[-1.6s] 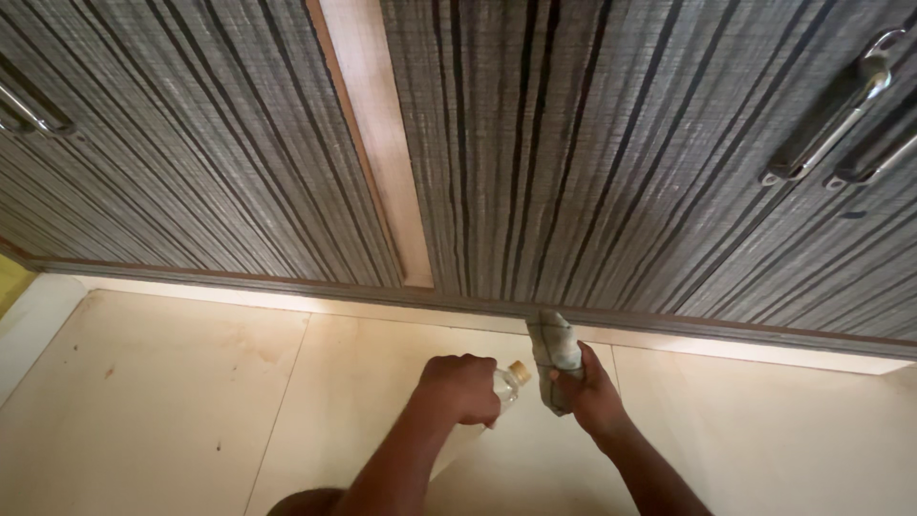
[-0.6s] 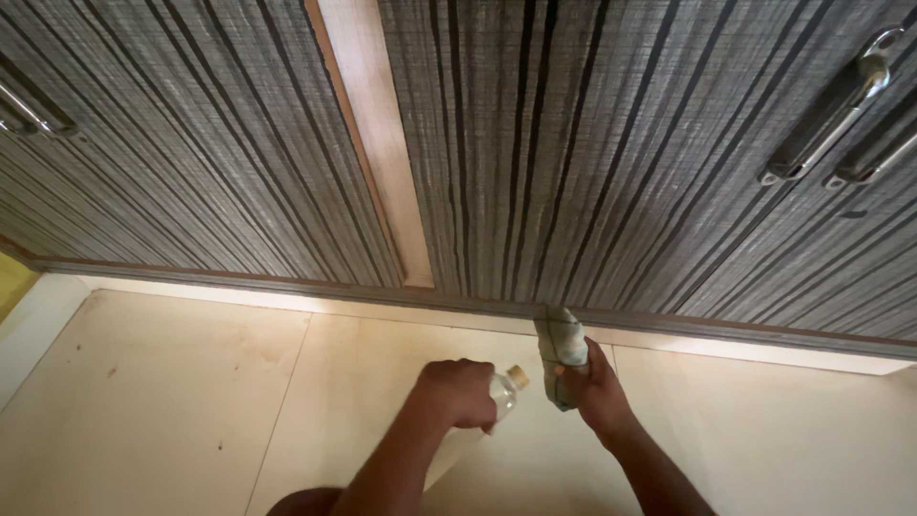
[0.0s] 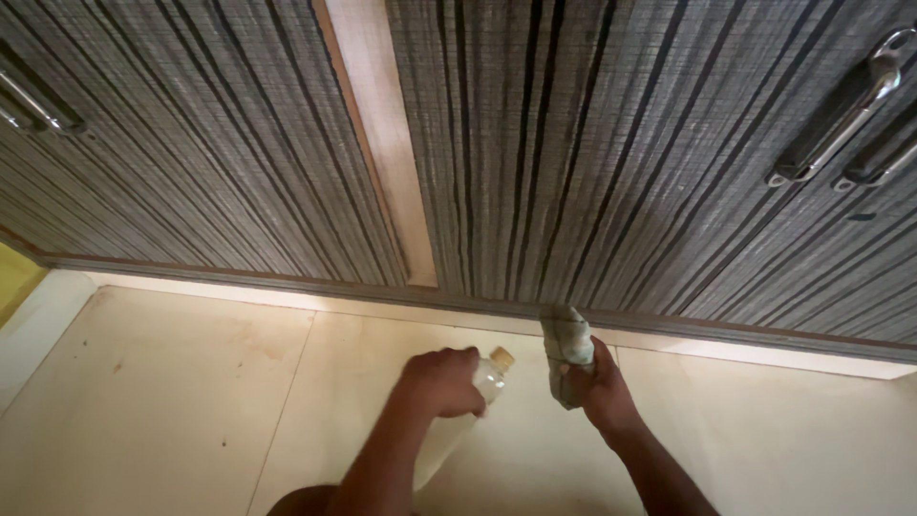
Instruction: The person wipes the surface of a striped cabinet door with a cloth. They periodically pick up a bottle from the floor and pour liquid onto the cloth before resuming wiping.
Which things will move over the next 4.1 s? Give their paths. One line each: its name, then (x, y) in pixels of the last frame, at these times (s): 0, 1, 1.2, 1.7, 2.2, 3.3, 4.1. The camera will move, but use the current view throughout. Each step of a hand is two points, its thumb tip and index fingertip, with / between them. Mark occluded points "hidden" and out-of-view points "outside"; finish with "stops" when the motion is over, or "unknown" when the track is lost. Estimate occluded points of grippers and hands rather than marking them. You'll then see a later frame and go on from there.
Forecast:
clear plastic bottle with yellow cap: (461, 410) (364, 359) (361, 359) (355, 370) stops
crumpled pale patterned cloth: (567, 354) (588, 342) (579, 335) (466, 267) (612, 308) (659, 313) (476, 292)
left hand: (476, 414)/(466, 372) (386, 362)/(340, 335) (384, 364)/(343, 339) (392, 356)/(322, 305) (403, 348)/(330, 298) (410, 332)/(353, 301) (401, 322)/(349, 304)
right hand: (566, 364)/(570, 338) (598, 358)/(611, 323) (570, 357)/(594, 321) (482, 307)/(456, 283) (606, 338)/(600, 306) (643, 345)/(645, 312) (477, 325)/(465, 286)

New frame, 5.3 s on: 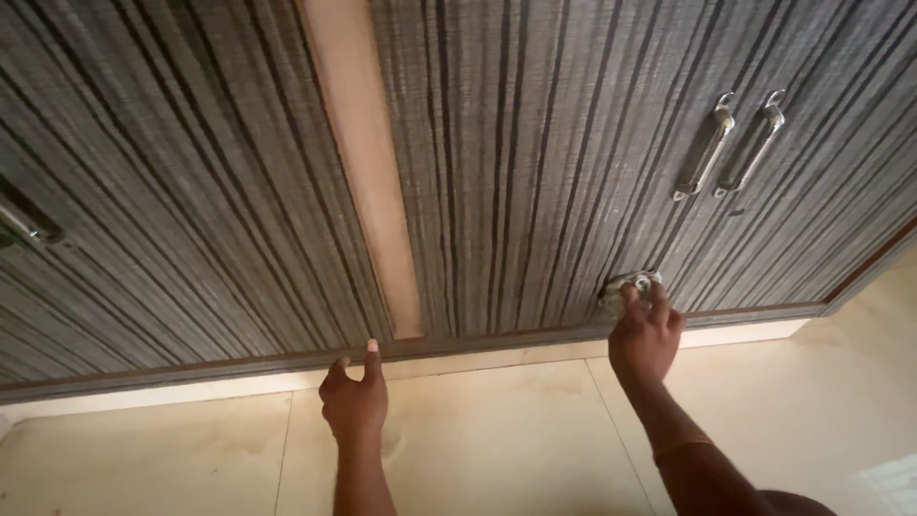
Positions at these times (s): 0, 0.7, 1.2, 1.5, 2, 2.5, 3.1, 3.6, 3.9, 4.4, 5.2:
crumpled pale patterned cloth: (630, 292) (469, 291) (665, 256) (652, 252) (484, 254) (703, 242) (500, 235) (617, 155) outside (530, 210) outside
left hand: (375, 346)/(344, 359) (371, 347)/(338, 357) (367, 343)/(334, 350) (450, 331)/(409, 285) (464, 346)/(439, 283) (473, 341)/(434, 283) (473, 344)/(440, 286) (473, 342)/(434, 283) stops
right hand: (633, 317)/(625, 286) (487, 320)/(462, 298) (649, 287)/(668, 243) (617, 284)/(654, 240) (498, 293)/(467, 264) (682, 271)/(705, 229) (515, 272)/(481, 245) (609, 186)/(601, 145) outside (559, 216)/(506, 198) outside

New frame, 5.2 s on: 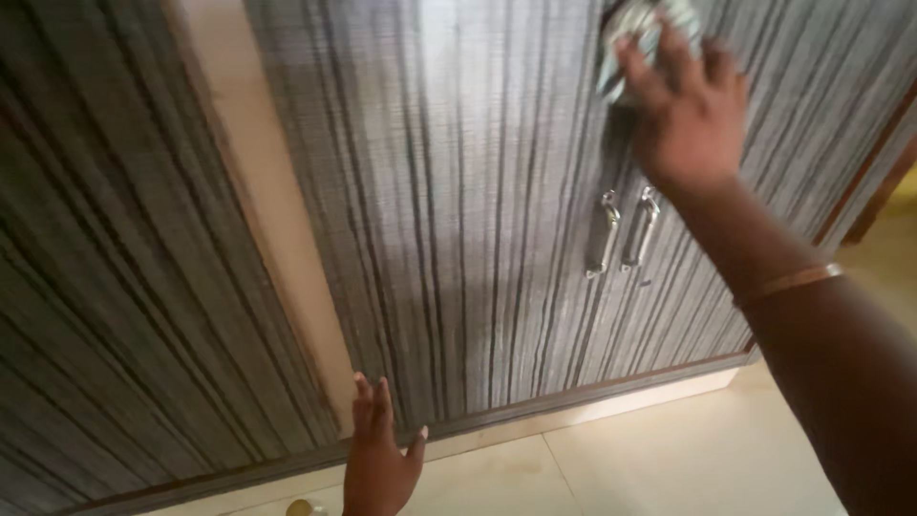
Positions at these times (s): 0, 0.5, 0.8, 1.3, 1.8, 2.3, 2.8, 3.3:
crumpled pale patterned cloth: (648, 43) (615, 166) (615, 198) (591, 264) (580, 117) (553, 83) (548, 41) (524, 303)
left hand: (424, 430)/(380, 372) (461, 323)/(413, 272) (473, 242)/(426, 182) (481, 245)/(425, 174) (475, 282)/(423, 173) (472, 284)/(430, 178) stops
right hand: (631, 101)/(619, 55) (625, 205)/(596, 171) (613, 243)/(611, 188) (592, 311)/(586, 263) (594, 181)/(568, 127) (556, 137)/(542, 87) (543, 98)/(531, 47) (540, 337)/(508, 312)

